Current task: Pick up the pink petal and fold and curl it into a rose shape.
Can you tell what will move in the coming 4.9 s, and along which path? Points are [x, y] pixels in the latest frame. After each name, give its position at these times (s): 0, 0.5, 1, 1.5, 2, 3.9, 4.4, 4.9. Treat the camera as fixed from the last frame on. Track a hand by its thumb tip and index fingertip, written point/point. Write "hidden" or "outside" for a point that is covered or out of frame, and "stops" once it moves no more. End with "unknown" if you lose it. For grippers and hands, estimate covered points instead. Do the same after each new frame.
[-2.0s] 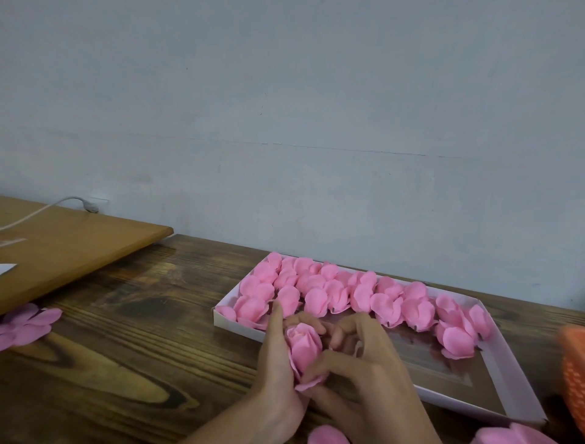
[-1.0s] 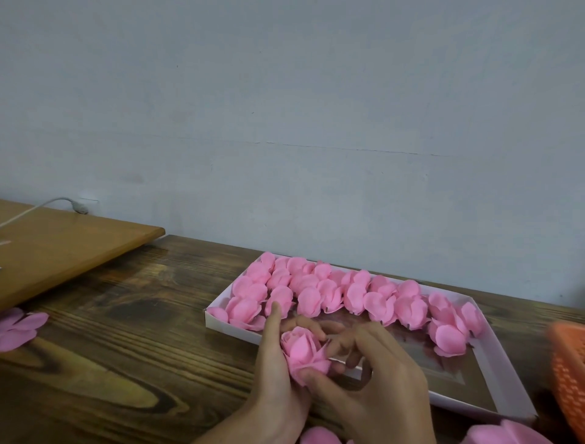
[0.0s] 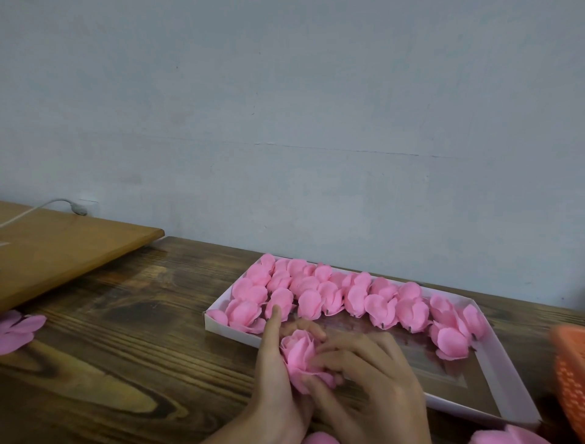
pink foam rose: [303, 361] [307, 363] [326, 370] [335, 373] [328, 363] [307, 340] [304, 328] [308, 334]
left hand: [290, 305]/[319, 346] [309, 305]/[328, 344] [356, 345]/[373, 319] [380, 392]/[372, 328] [367, 377]/[355, 325] [357, 338]/[327, 340] [344, 331]/[335, 323] [347, 343]/[323, 316]
right hand: [306, 365]/[309, 365] [304, 376]/[311, 373] [323, 376]/[327, 364] [332, 385]/[332, 366] [330, 375]/[325, 357] [311, 347]/[302, 349] [331, 362]/[336, 332] [330, 341]/[326, 322]

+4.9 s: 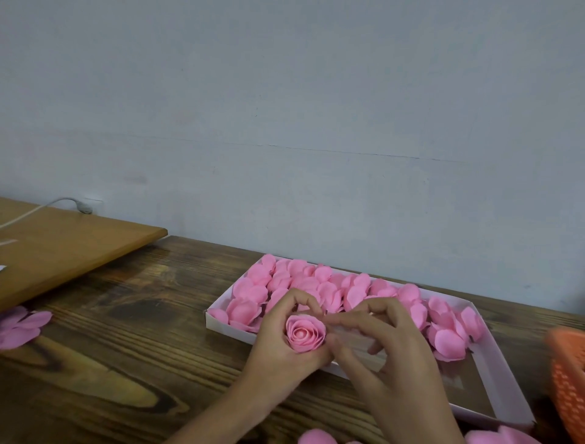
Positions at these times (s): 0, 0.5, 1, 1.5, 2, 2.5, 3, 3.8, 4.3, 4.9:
pink foam rose: [305, 333] [310, 344] [316, 350] [314, 348] [313, 346] [314, 349] [313, 350] [318, 356] [318, 352] [321, 360]
left hand: [344, 342]/[320, 316] [350, 352]/[331, 309] [348, 350]/[326, 291] [351, 354]/[325, 295] [355, 359]/[324, 300] [352, 359]/[328, 302] [349, 356]/[332, 306] [357, 360]/[337, 314] [354, 359]/[334, 315] [361, 362]/[339, 319]
right hand: [327, 340]/[322, 321] [328, 344]/[326, 337] [334, 343]/[320, 323] [338, 338]/[327, 341] [345, 339]/[332, 340] [344, 349]/[323, 338] [335, 354]/[319, 346] [324, 350]/[316, 321] [341, 347]/[325, 339] [328, 344]/[317, 331]

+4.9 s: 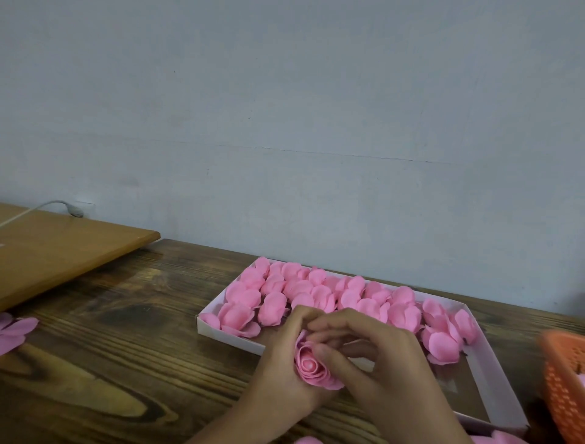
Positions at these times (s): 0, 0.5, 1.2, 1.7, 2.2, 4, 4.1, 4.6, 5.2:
pink foam rose: [313, 365] [281, 328] [304, 345] [296, 341] [306, 342] [284, 336] [281, 339] [304, 348] [302, 352]
left hand: [353, 366]/[330, 323] [328, 338]/[302, 332] [344, 365]/[351, 327] [350, 354]/[327, 347] [353, 368]/[339, 350] [326, 331]/[305, 331] [323, 323]/[299, 327] [343, 334]/[343, 326] [339, 327]/[323, 356]
right hand: [319, 349]/[308, 335] [338, 369]/[336, 331] [300, 381]/[298, 348] [310, 384]/[313, 362] [307, 382]/[314, 346] [310, 368]/[308, 330] [304, 369]/[319, 338] [301, 364]/[291, 354] [292, 368]/[286, 385]

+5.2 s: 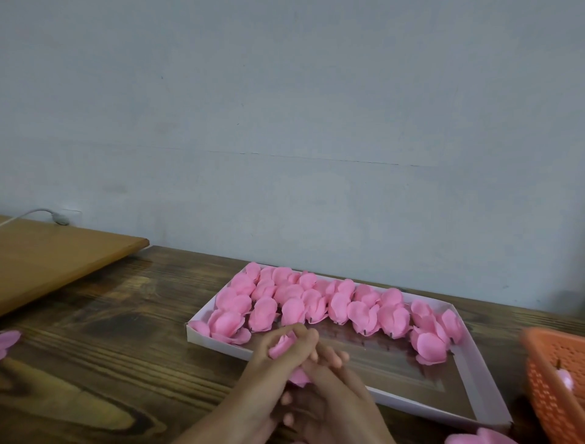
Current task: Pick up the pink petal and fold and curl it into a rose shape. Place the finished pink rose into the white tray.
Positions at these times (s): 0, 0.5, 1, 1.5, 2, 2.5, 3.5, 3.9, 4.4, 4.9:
pink foam rose: [291, 357] [287, 363] [284, 349] [281, 338] [279, 329] stops
right hand: [281, 374]/[275, 391] [287, 341]/[284, 372] unknown

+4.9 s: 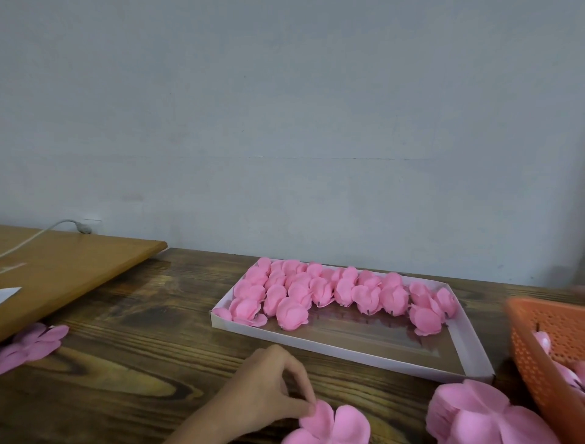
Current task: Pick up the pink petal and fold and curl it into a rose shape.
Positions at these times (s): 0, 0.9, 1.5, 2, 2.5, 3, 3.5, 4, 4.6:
pink five-lobed petal sheet: [329, 433] [333, 376] [337, 325] [340, 320] [338, 331] [337, 335] [337, 337] [333, 345] [331, 344]
pink rolled bud with stem: hidden hidden [398, 282] [373, 308] [367, 315] [364, 322] [359, 330] [353, 338] [350, 341]

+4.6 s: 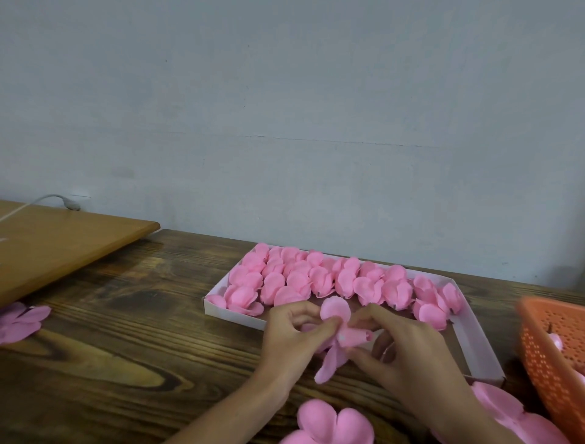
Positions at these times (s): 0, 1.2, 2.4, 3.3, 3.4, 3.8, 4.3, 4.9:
pink five-lobed petal sheet: [334, 339] [344, 355] [347, 370] [344, 343] [342, 342] [340, 332] [345, 333] [349, 335]
pink rolled bud with stem: [354, 337] [360, 333] [359, 337] [341, 304] [339, 304] [337, 302] [341, 305] [348, 307]
left hand: [336, 320]/[336, 325] [350, 331]/[359, 316] [352, 338]/[359, 319] [339, 306]/[344, 294] [334, 306]/[338, 294] [336, 306]/[335, 291] [344, 313]/[345, 297] [346, 310]/[345, 296]
right hand: [348, 356]/[348, 332] [342, 352]/[370, 317] [342, 357]/[371, 333] [342, 369]/[348, 333] [340, 390]/[336, 346] [349, 344]/[341, 347] [344, 327]/[350, 327] [346, 328]/[360, 331]

